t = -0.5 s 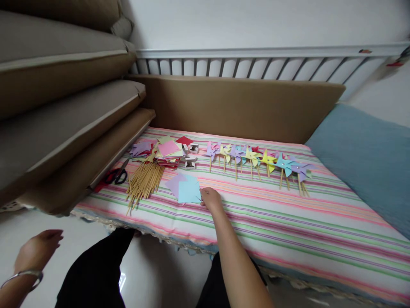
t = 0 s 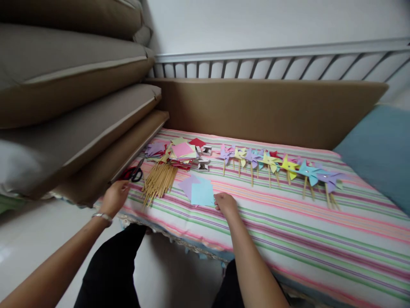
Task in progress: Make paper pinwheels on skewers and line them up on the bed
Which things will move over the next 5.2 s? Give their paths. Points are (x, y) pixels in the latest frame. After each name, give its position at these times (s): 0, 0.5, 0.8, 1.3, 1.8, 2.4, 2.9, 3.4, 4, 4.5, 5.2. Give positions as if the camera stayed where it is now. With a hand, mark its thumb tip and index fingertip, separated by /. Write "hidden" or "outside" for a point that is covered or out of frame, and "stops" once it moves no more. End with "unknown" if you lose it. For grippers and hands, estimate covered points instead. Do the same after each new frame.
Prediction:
light blue paper square (pinwheel): (202, 193) (202, 193) (202, 192) (201, 184) (190, 201) (185, 192) (184, 190) (187, 197) (184, 194) (189, 196) (192, 200)
left hand: (128, 188)/(129, 183) (141, 179)/(141, 175) (176, 191)/(180, 185) (184, 191)/(193, 198) (185, 196)/(187, 193) (180, 193)/(183, 189) (180, 194)/(182, 191) (187, 197)/(185, 195) (185, 196)/(183, 196) (191, 200)/(188, 199) (193, 202)/(191, 203)
right hand: (215, 196)/(214, 200) (215, 197)/(213, 200) (207, 198)/(209, 197) (210, 191)/(211, 187) (203, 203)/(202, 198) (192, 209)/(187, 202) (190, 212)/(184, 207) (190, 209)/(187, 210) (190, 214)/(183, 210) (192, 207)/(191, 209) (196, 203)/(195, 205)

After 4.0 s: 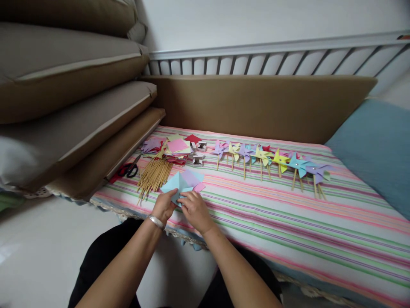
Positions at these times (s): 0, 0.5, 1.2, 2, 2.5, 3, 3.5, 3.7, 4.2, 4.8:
light blue paper square (pinwheel): (177, 187) (181, 188) (184, 192) (184, 194) (186, 197) (177, 189) (175, 189) (177, 191) (182, 196) (184, 198)
left hand: (178, 189)/(176, 189) (183, 192)/(181, 192) (185, 194)/(184, 195) (186, 198)/(185, 194) (187, 198)/(186, 197) (177, 190)/(174, 188) (174, 190)/(171, 190) (177, 193)/(175, 193) (186, 199)/(185, 198) (185, 202)/(185, 202)
right hand: (182, 205)/(176, 202) (185, 199)/(183, 200) (188, 194)/(188, 197) (187, 196)/(193, 183) (188, 196)/(191, 185) (195, 194)/(189, 187) (188, 199)/(184, 198) (187, 200)/(183, 200) (187, 200)/(186, 201) (189, 200)/(189, 192)

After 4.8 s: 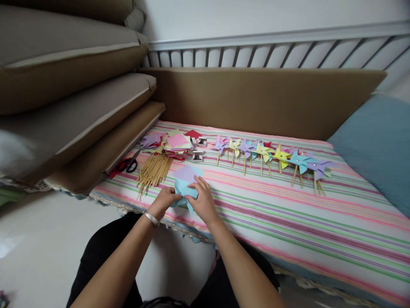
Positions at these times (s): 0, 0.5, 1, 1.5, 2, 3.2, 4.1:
light blue paper square (pinwheel): (184, 192) (192, 204) (194, 195) (191, 197) (186, 208) (185, 227) (184, 261)
left hand: (184, 197)/(184, 196) (189, 207)/(189, 206) (186, 191)/(181, 182) (192, 195)/(191, 194) (184, 205)/(182, 204) (184, 236)/(183, 233) (180, 261)/(177, 258)
right hand: (189, 195)/(188, 187) (191, 205)/(188, 196) (194, 193)/(195, 186) (192, 195)/(195, 188) (205, 223)/(206, 207) (189, 236)/(186, 238) (189, 255)/(185, 234)

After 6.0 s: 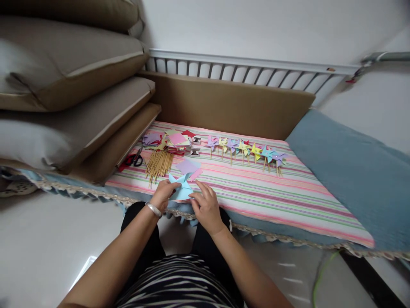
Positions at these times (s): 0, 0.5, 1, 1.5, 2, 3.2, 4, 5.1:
light blue paper square (pinwheel): (182, 187) (183, 187) (188, 190) (188, 194) (187, 193) (172, 186) (164, 186) (168, 187)
left hand: (183, 184)/(180, 184) (183, 185)/(182, 184) (191, 192)/(191, 190) (193, 196)/(191, 193) (192, 194)/(190, 192) (173, 186)/(170, 189) (164, 183)/(166, 187) (168, 184)/(169, 188)
right hand: (194, 198)/(190, 196) (193, 199)/(190, 198) (194, 195)/(191, 195) (194, 195)/(193, 195) (193, 194)/(193, 180) (178, 188)/(178, 189) (192, 153)/(195, 152) (190, 152)/(193, 151)

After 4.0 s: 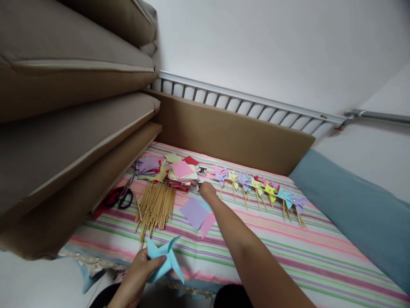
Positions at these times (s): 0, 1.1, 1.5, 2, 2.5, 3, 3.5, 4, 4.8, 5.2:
light blue paper square (pinwheel): (166, 258) (171, 257) (172, 255) (175, 258) (175, 255) (171, 256) (178, 259) (189, 261) (211, 269) (216, 273)
small metal pin: hidden hidden (216, 205) (233, 233) (230, 232) (230, 232) (240, 234) (235, 233) (215, 270) (219, 270)
left hand: (167, 254)/(167, 257) (173, 253)/(172, 257) (174, 252)/(173, 257) (179, 259)/(174, 261) (176, 258)/(173, 257) (173, 257)/(170, 255) (177, 261)/(177, 259) (189, 260)/(182, 263) (221, 272)/(212, 271) (228, 278)/(220, 275)
right hand: (199, 188)/(201, 186) (196, 186)/(199, 185) (217, 205)/(218, 208) (235, 230)/(235, 228) (234, 235)/(229, 232) (233, 233)/(231, 233) (241, 236)/(239, 233) (239, 238)/(233, 235) (219, 273)/(216, 273) (223, 274)/(221, 273)

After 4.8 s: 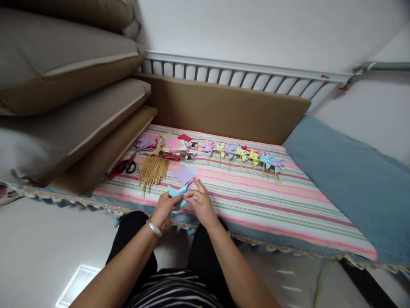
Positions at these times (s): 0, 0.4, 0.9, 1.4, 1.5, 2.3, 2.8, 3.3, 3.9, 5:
light blue paper square (pinwheel): (181, 195) (183, 196) (183, 196) (184, 198) (185, 198) (185, 200) (188, 201) (188, 203) (186, 203) (183, 203)
left hand: (185, 195)/(181, 197) (187, 196)/(185, 197) (188, 197)/(187, 194) (188, 200)/(187, 198) (189, 200)/(188, 199) (188, 201)/(188, 199) (190, 201)/(191, 200) (192, 204)/(191, 201) (188, 204)/(187, 201) (185, 204)/(184, 202)
right hand: (186, 198)/(184, 198) (189, 198)/(187, 197) (189, 198)/(188, 198) (189, 199)/(189, 200) (189, 199)/(190, 201) (188, 201)/(189, 202) (191, 200)/(193, 201) (190, 202)/(193, 203) (187, 202)/(190, 202) (184, 202)/(187, 204)

